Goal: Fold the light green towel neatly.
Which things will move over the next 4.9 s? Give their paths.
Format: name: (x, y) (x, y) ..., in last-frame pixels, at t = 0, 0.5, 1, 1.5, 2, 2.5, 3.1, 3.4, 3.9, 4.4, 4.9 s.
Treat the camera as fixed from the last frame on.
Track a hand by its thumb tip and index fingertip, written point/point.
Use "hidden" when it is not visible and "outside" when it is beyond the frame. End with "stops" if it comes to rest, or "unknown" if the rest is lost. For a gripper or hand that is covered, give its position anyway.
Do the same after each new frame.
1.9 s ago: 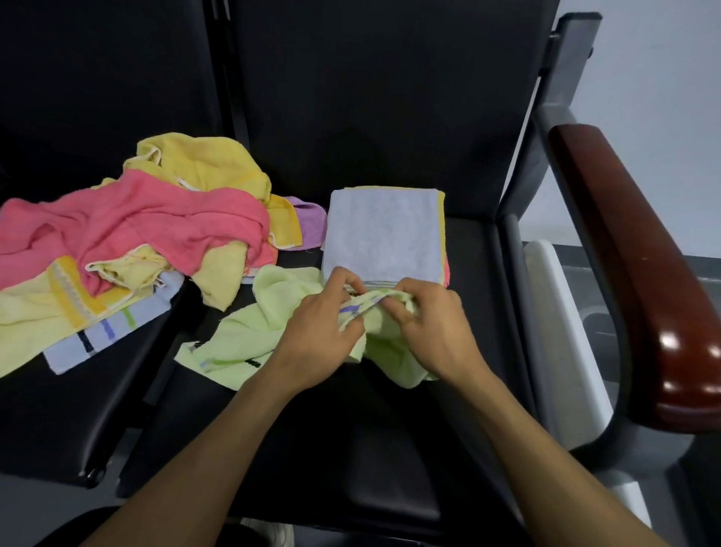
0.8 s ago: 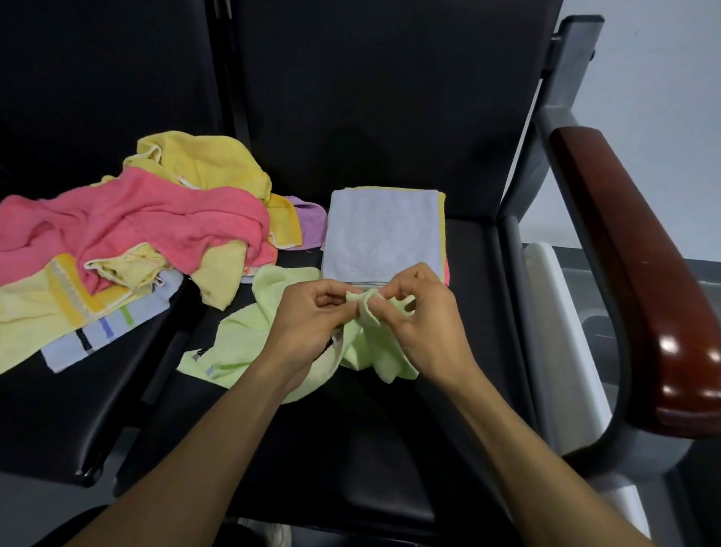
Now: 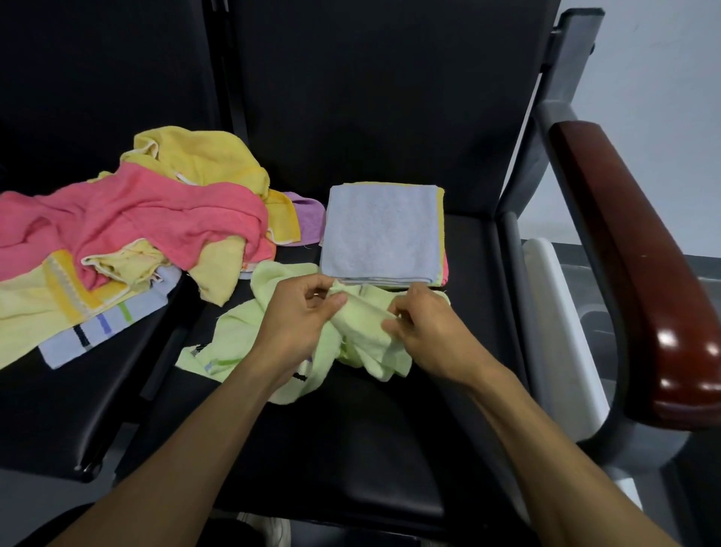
light green striped towel: (332, 333) (309, 335) (310, 333) (315, 336) (315, 335) (305, 328) (295, 283) (290, 293) (266, 419) outside (355, 412)
left hand: (342, 294)/(343, 287) (278, 295)/(282, 298) (246, 293)/(247, 302) (232, 293)/(233, 298) (221, 287)/(218, 284) (195, 268)/(194, 264) outside outside outside outside (217, 273)/(221, 285)
right hand: (384, 315)/(396, 326) (380, 326)/(423, 337) (417, 321)/(433, 333) (431, 327)/(460, 334) (452, 323)/(460, 329) (454, 305)/(464, 304) (645, 32)/(620, 73) outside unknown

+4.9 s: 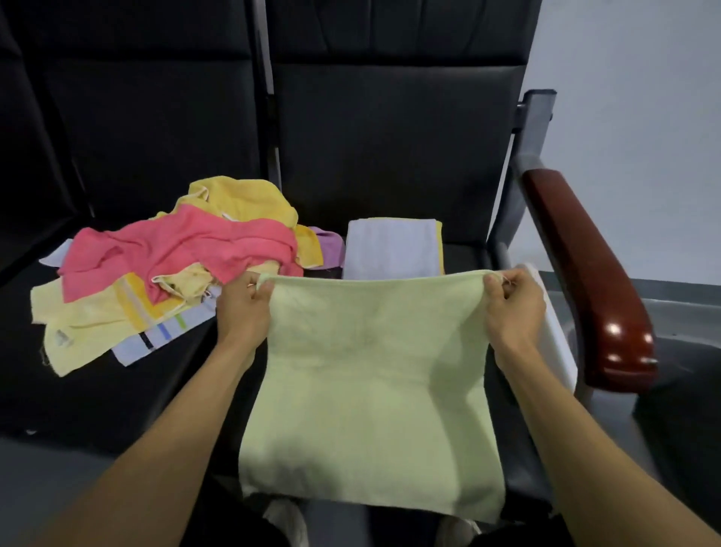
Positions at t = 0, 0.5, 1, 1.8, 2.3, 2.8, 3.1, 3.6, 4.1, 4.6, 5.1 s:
light green striped towel: (375, 392) (373, 393) (376, 407) (380, 418) (378, 421) (378, 421) (371, 417) (373, 425) stops
left hand: (265, 283)/(268, 292) (311, 292)/(310, 304) (360, 315)/(352, 322) (378, 338)/(365, 330) (377, 348)/(367, 337) (346, 347)/(342, 338) (329, 336)/(325, 328) (344, 357)/(343, 344) (331, 349)/(332, 341) (328, 347)/(329, 336) (341, 359)/(349, 345)
right hand: (495, 276)/(492, 284) (441, 294)/(443, 305) (381, 312)/(383, 316) (399, 334)/(377, 305) (381, 346)/(373, 333) (416, 337)/(408, 329) (395, 339)/(410, 335) (403, 349)/(409, 335) (417, 330)/(414, 334) (404, 336)/(380, 312) (391, 347)/(369, 321)

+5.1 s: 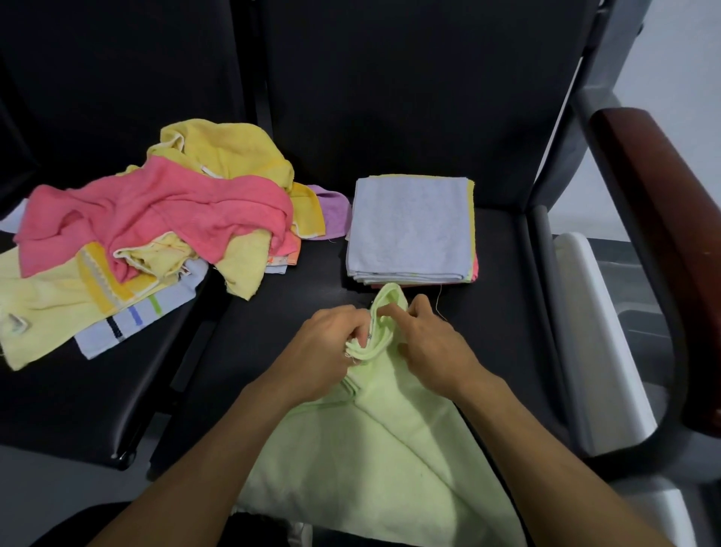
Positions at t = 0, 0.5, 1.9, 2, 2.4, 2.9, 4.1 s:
light green striped towel: (381, 440) (373, 437) (375, 372) (371, 316) (411, 358) (451, 474) (394, 446)
left hand: (345, 359)/(356, 347) (324, 338)/(320, 328) (268, 162)/(272, 146) (246, 121)/(241, 96) outside unknown
right hand: (406, 342)/(380, 310) (421, 316)/(421, 310) (531, 178)/(542, 126) (557, 134)/(582, 33) unknown

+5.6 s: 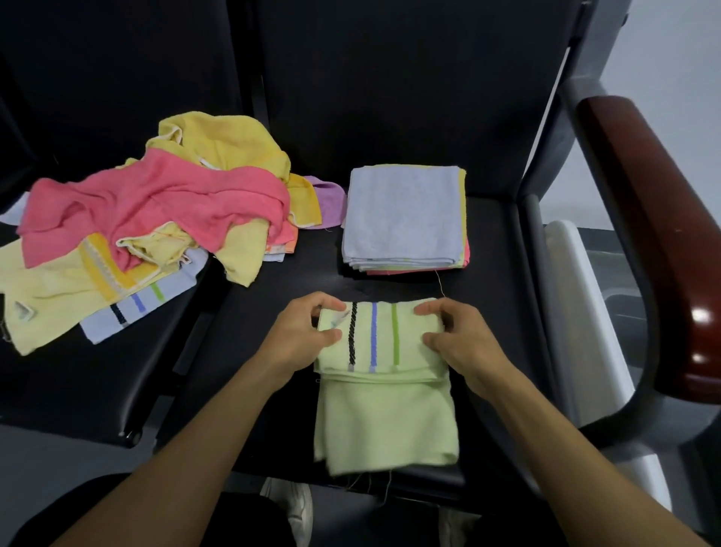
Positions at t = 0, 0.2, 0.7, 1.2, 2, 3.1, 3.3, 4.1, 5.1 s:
light green striped towel: (384, 381) (388, 377) (387, 367) (389, 355) (383, 348) (381, 379) (380, 348) (387, 288) (406, 213)
left hand: (339, 334)/(346, 310) (349, 342)/(344, 315) (353, 366)/(370, 298) (353, 352)/(366, 303) (358, 322)/(358, 294) (364, 327)/(349, 312) (355, 292)/(340, 290) (354, 272)/(367, 248) (394, 191)/(391, 166)
right hand: (426, 339)/(413, 312) (422, 339)/(409, 318) (430, 356)/(413, 305) (434, 351)/(416, 301) (413, 317)/(406, 294) (410, 331)/(425, 314) (405, 301)/(426, 279) (429, 283)/(412, 246) (405, 194)/(415, 171)

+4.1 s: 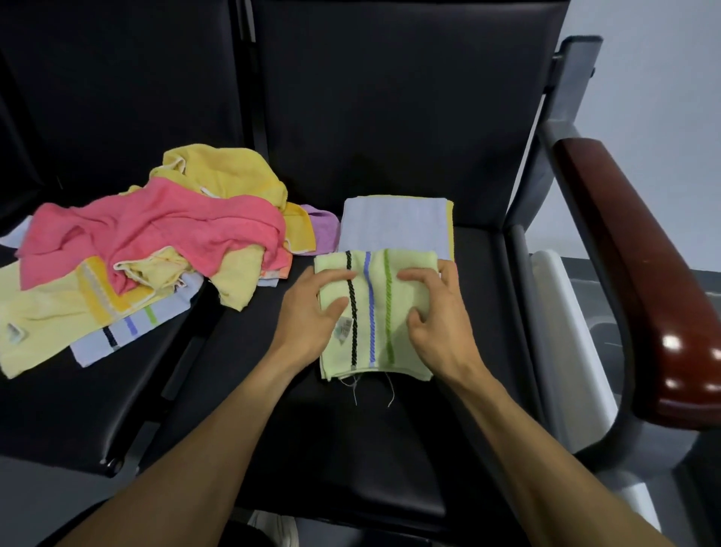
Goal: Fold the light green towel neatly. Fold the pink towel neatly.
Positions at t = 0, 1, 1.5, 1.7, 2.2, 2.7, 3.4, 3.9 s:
light green striped towel: (376, 314) (396, 241) stops
pink towel: (154, 228) (154, 228) (154, 228) (154, 228) (158, 229) (173, 250) (244, 325) (246, 330)
left hand: (345, 298)/(357, 275) (384, 221)/(383, 197) (377, 226)/(373, 203) (312, 225)/(313, 206) (246, 255)/(249, 234) (280, 218)/(279, 225) (374, 324)/(381, 328) (383, 344)/(370, 338)
right hand: (417, 309)/(400, 273) (396, 224)/(404, 202) (397, 213)/(397, 193) (332, 218)/(325, 202) (259, 257)/(264, 237) (306, 225)/(282, 216) (401, 333)/(398, 339) (389, 314)/(410, 331)

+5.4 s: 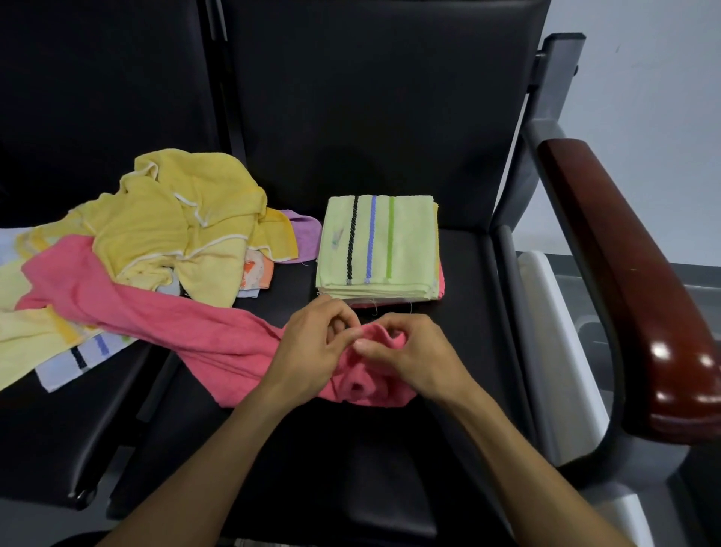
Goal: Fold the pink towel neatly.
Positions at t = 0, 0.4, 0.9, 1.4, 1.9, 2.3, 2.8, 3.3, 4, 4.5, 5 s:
pink towel: (220, 341) (221, 339) (220, 340) (226, 345) (240, 352) (273, 355) (338, 371) (349, 365) (353, 352) (354, 361) (350, 363)
left hand: (358, 329)/(355, 333) (354, 326)/(356, 330) (355, 324)/(359, 326) (365, 325)/(360, 329) (366, 329)/(366, 333) (366, 325)/(364, 334) (366, 326)/(363, 332) (366, 333)/(361, 315) (350, 322)/(347, 328) (351, 327)/(351, 330) (336, 310)/(336, 316)
right hand: (354, 341)/(363, 347) (374, 319)/(385, 297) (373, 325)/(378, 307) (361, 338)/(365, 345) (363, 337)/(371, 348) (360, 340)/(358, 319) (360, 339)/(357, 326) (383, 312)/(382, 326) (400, 299)/(404, 316) (392, 301)/(401, 328) (393, 300)/(393, 314)

